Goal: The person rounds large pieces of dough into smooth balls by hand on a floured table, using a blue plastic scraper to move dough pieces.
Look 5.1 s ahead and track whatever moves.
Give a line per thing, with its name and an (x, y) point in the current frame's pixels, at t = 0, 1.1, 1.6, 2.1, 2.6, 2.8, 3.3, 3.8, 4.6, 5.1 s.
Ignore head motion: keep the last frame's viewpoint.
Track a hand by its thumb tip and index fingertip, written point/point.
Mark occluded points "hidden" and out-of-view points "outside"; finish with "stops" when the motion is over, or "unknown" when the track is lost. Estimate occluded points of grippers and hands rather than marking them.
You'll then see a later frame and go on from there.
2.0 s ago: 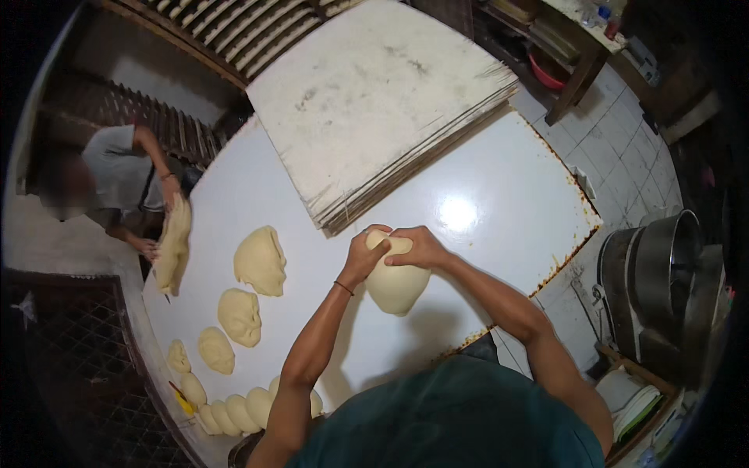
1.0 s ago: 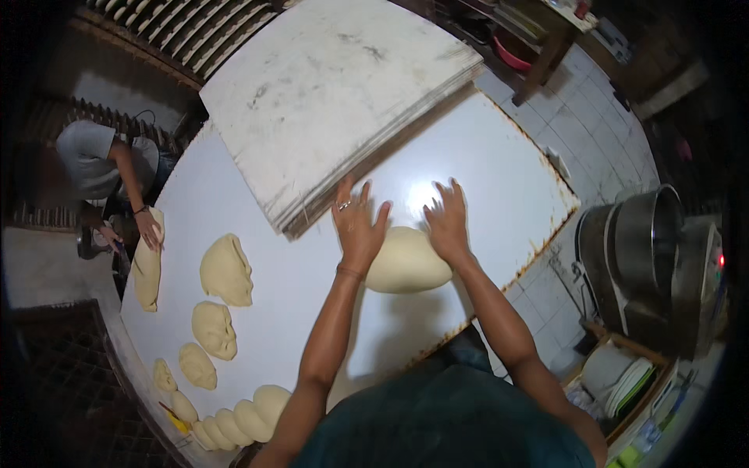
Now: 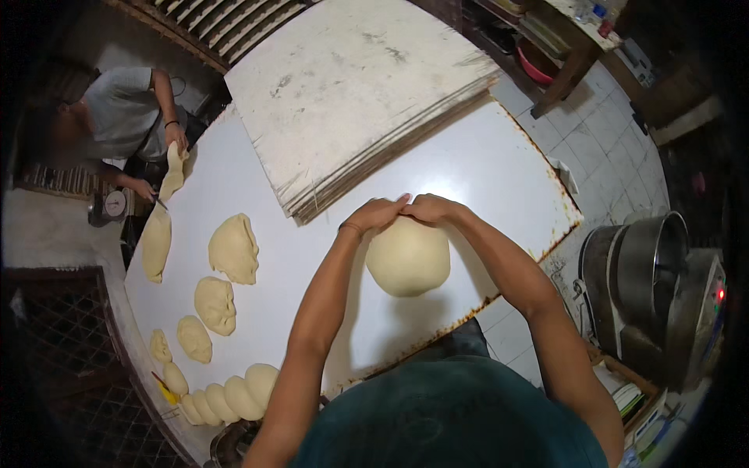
large pale dough ball: (407, 255) (398, 269) (405, 265) (419, 301) (398, 272) (392, 263) (430, 306) (396, 280) (407, 298) (327, 326)
left hand: (403, 198)/(394, 219) (367, 294)/(378, 275) (411, 215)/(400, 238) (381, 271)/(365, 260) (387, 302)/(386, 287) (334, 280)/(337, 270) (404, 281)/(411, 276) (358, 314)/(371, 286) (366, 292)/(367, 282) (278, 340)/(284, 309)
right hand: (402, 214)/(410, 218) (402, 214)/(382, 212) (396, 226)/(397, 238) (424, 252)/(425, 239) (394, 222)/(379, 220) (378, 210)/(372, 215) (423, 270)/(417, 274) (394, 234)/(371, 240) (396, 264)/(388, 260) (350, 278)/(328, 270)

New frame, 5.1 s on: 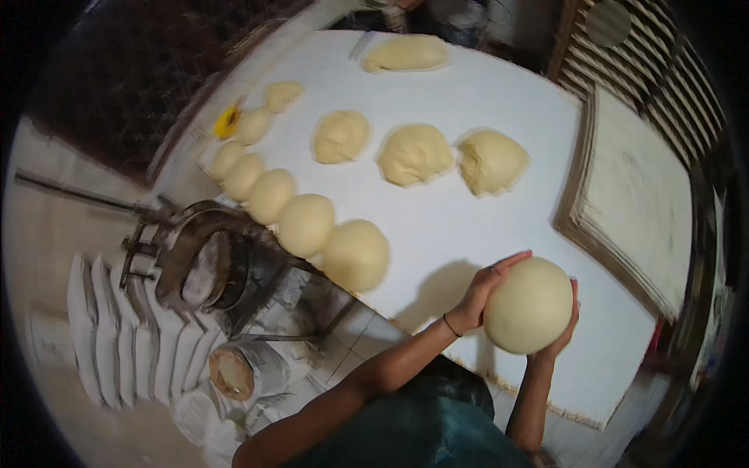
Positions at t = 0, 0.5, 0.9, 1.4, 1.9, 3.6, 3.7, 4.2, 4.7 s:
large pale dough ball: (528, 304) (275, 111) (275, 142) stops
large pale dough piece: (341, 136) (341, 136) (341, 136) (346, 141) (378, 116) (507, 348) (520, 323) (529, 295) (540, 336)
left hand: (502, 267)/(525, 256) (135, 139)/(149, 105) (117, 248)/(123, 239) (148, 208)/(143, 205) (147, 211)/(140, 210) (479, 342)/(489, 325) (519, 282)/(523, 259) (552, 281)/(556, 261) (500, 359)/(518, 335)
right hand: (575, 302)/(561, 276) (313, 76)/(289, 80) (300, 142)/(313, 142) (344, 123)/(354, 121) (408, 115)/(435, 94) (514, 380)/(521, 355) (554, 339)/(564, 328) (553, 284)/(562, 279) (514, 360)/(528, 355)

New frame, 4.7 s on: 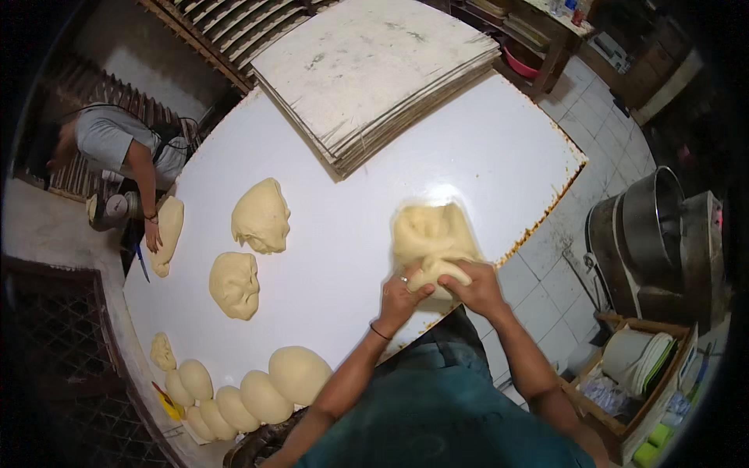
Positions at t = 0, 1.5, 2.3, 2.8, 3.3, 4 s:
large pale dough piece: (433, 248) (453, 257) (426, 203) (441, 186) (442, 217) (430, 256)
left hand: (439, 299)/(425, 268) (445, 294)/(430, 285) (382, 194)/(383, 201) (397, 222)/(398, 221) (447, 176)/(432, 201) (357, 261)/(378, 240)
right hand: (441, 290)/(448, 269) (454, 308)/(456, 280) (450, 202)/(457, 192) (436, 147)/(426, 130) (436, 186)/(436, 195) (476, 228)/(457, 222)

